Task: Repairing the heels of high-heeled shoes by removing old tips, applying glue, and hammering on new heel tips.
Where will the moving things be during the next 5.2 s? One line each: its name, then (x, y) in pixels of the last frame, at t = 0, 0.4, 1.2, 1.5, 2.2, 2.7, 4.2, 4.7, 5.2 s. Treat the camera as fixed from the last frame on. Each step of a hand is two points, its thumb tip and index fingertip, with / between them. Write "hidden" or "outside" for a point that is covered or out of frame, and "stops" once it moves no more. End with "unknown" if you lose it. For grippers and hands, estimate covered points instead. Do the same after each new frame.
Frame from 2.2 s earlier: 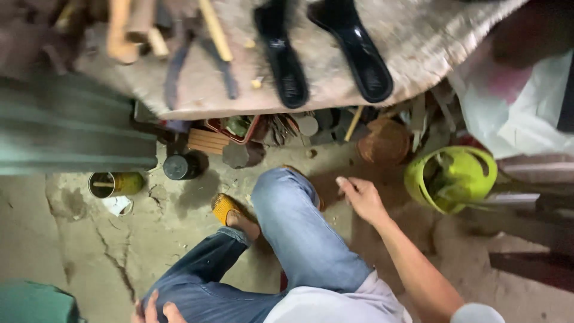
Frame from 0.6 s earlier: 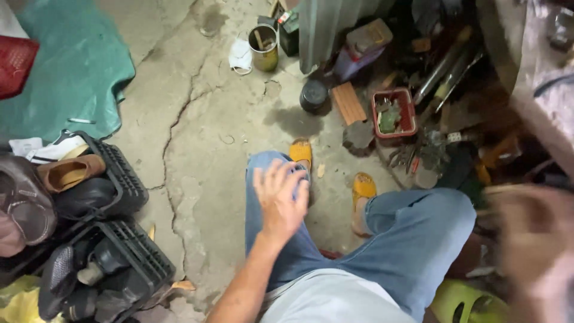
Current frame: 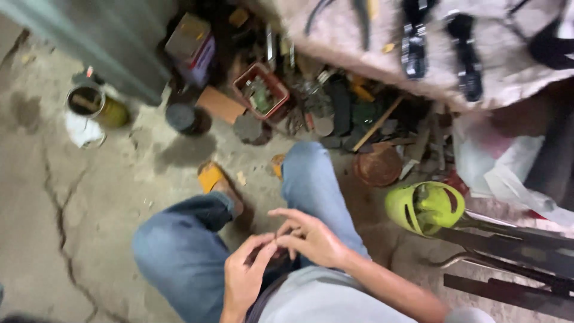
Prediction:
black high-heeled sandal with tan sole: hidden outside outside outside (305, 184) (304, 179) (319, 151) (307, 149) (296, 147)
small tan heel tip with pin: hidden hidden (173, 241) (189, 239) (247, 230) (299, 207) hidden hidden hidden
left hand: (271, 247)/(273, 239) (233, 238)/(232, 236) (176, 241)/(174, 239) (174, 235)/(168, 236) (252, 233)/(245, 223) (296, 211)/(297, 202) (272, 226)/(268, 221) (276, 225)/(274, 224) (241, 171)/(241, 171)
right hand: (278, 240)/(270, 215) (325, 184)/(324, 166) outside outside (334, 191)/(337, 188) (328, 196)/(326, 186) (348, 150)/(352, 142) unknown

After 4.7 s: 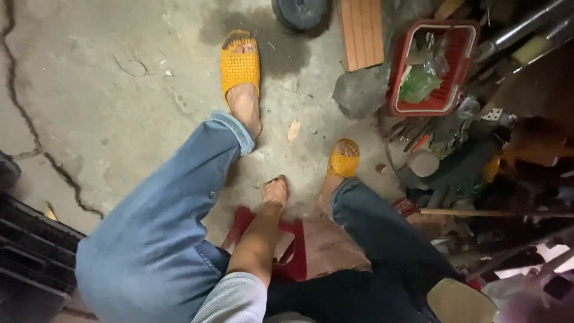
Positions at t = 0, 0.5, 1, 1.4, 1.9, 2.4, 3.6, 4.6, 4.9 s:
black high-heeled sandal with tan sole: (437, 298) (428, 276) (383, 317) outside outside outside outside outside outside
left hand: (282, 189)/(280, 182) (307, 143)/(306, 136) outside outside outside outside outside outside outside

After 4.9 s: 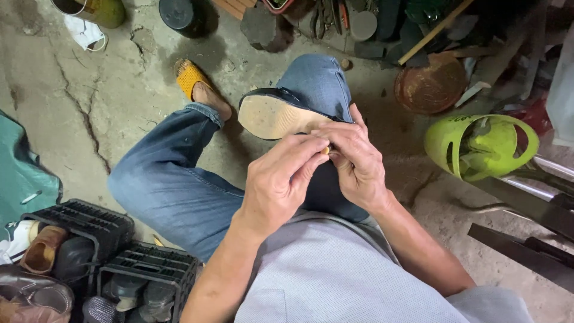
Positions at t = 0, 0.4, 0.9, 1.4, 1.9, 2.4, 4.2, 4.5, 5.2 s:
black high-heeled sandal with tan sole: (283, 116) (292, 111) (320, 108) (325, 102) (337, 103) (351, 58) (275, 114) (278, 108) (289, 107)
small tan heel tip with pin: (325, 151) (328, 139) (350, 134) (372, 129) (392, 124) hidden hidden hidden (336, 148)
left hand: (327, 152)/(333, 141) (316, 151)/(317, 128) outside outside (257, 50)/(261, 53) (334, 70)/(336, 65) unknown
right hand: (327, 149)/(317, 134) (332, 143)/(332, 127) (357, 148)/(342, 134) (341, 156)/(340, 142) (392, 125)/(379, 122) (379, 100)/(369, 86) (305, 126)/(303, 102) (309, 135)/(305, 121) (334, 146)/(326, 135)

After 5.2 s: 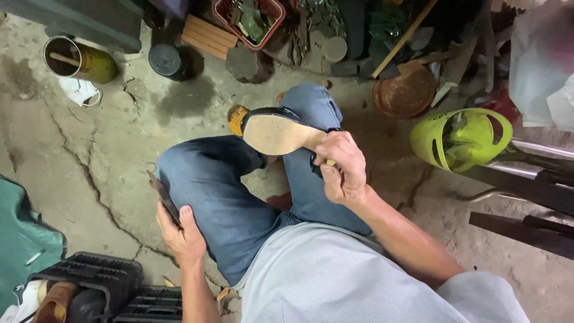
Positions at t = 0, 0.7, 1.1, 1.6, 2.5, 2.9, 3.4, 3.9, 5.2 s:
black high-heeled sandal with tan sole: (283, 133) (291, 124) (288, 125) (290, 127) (290, 124) (291, 133) (301, 134) (289, 117) (335, 79)
metal cobbler's pincers with red handle: (165, 197) (220, 185) (304, 174) (314, 175) (288, 195) (313, 176) (198, 226) (177, 217) (170, 205)
small tan heel tip with pin: (330, 162) (323, 153) (321, 160) (328, 160) (328, 152) (329, 161) (319, 171) (332, 208) (400, 193)
left hand: (183, 209)/(160, 198) (221, 219)/(230, 204) (289, 222)/(291, 195) (292, 226)/(296, 199) (281, 238)/(292, 213) (294, 226)/(305, 199) (226, 241)/(204, 223) (200, 229)/(200, 225) (189, 217)/(193, 212)
right hand: (328, 161)/(319, 153) (321, 150)/(318, 141) (327, 154)/(319, 152) (335, 156)/(325, 147) (328, 156)/(320, 148) (332, 162)/(319, 159) (336, 168)/(329, 154) (333, 160)/(340, 161) (328, 161)/(352, 166)

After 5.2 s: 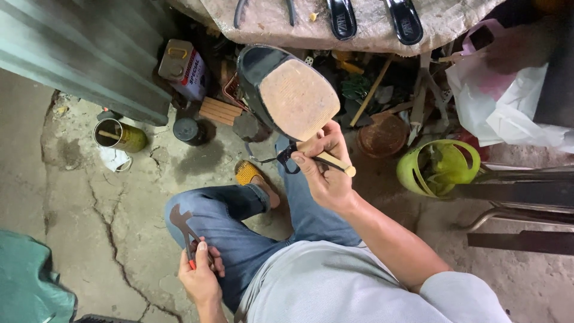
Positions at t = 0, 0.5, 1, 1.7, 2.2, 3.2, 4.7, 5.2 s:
black high-heeled sandal with tan sole: (292, 100) (268, 122) (291, 145) (247, 156) (279, 144) (281, 175) (267, 165) (259, 169)
metal cobbler's pincers with red handle: (185, 233) (198, 231) (262, 230) (236, 215) (265, 220) (296, 242) (300, 234) (300, 235)
small tan heel tip with pin: (350, 171) (308, 127) (327, 209) (270, 202) (312, 206) (324, 211) (316, 207) (311, 210)
left hand: (201, 244)/(204, 241) (217, 242)/(220, 239) (282, 236)/(282, 226) (273, 204)/(263, 208) (284, 221)/(271, 216) (296, 259)/(304, 255) (298, 254)/(308, 256) (296, 257)/(300, 270)
right hand: (298, 155)/(314, 155) (296, 160)/(300, 156) (312, 172)/(326, 174) (277, 188)/(287, 183) (285, 175)/(296, 155) (298, 156)/(303, 144) (291, 167)/(291, 146) (294, 166)/(285, 149)

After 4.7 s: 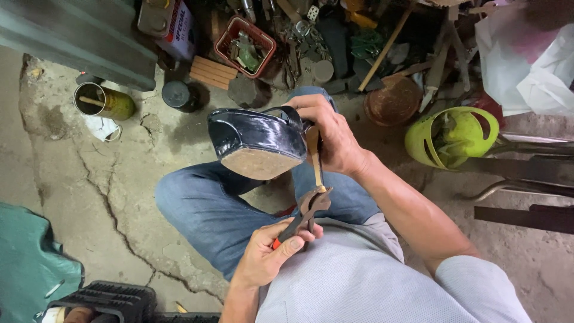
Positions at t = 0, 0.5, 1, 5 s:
black high-heeled sandal with tan sole: (265, 142) (256, 146) (246, 129) (290, 146)
metal cobbler's pincers with red handle: (303, 216) (302, 218) (292, 214) (228, 180)
small tan heel tip with pin: (321, 189) (315, 192) (299, 184) hidden
left hand: (300, 239)/(312, 240) (299, 243)/(302, 254) (288, 239)/(293, 253) (247, 186)/(245, 174)
right hand: (293, 143)/(293, 119) (296, 142)/(286, 122) (284, 139)/(283, 121) (310, 125)/(317, 97)

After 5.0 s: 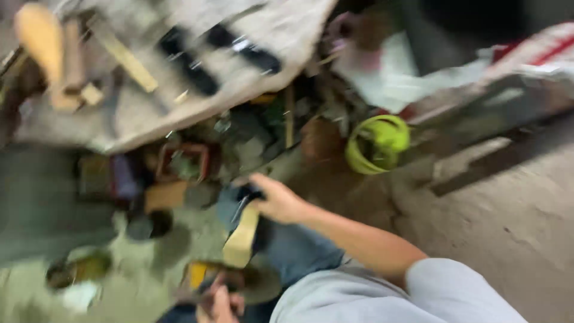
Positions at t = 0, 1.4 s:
black high-heeled sandal with tan sole: (243, 229) (254, 223)
metal cobbler's pincers with red handle: (205, 289) (211, 264)
left hand: (225, 285)/(219, 273) (240, 262)/(236, 264)
right hand: (251, 203)/(244, 179) (188, 114)/(186, 107)

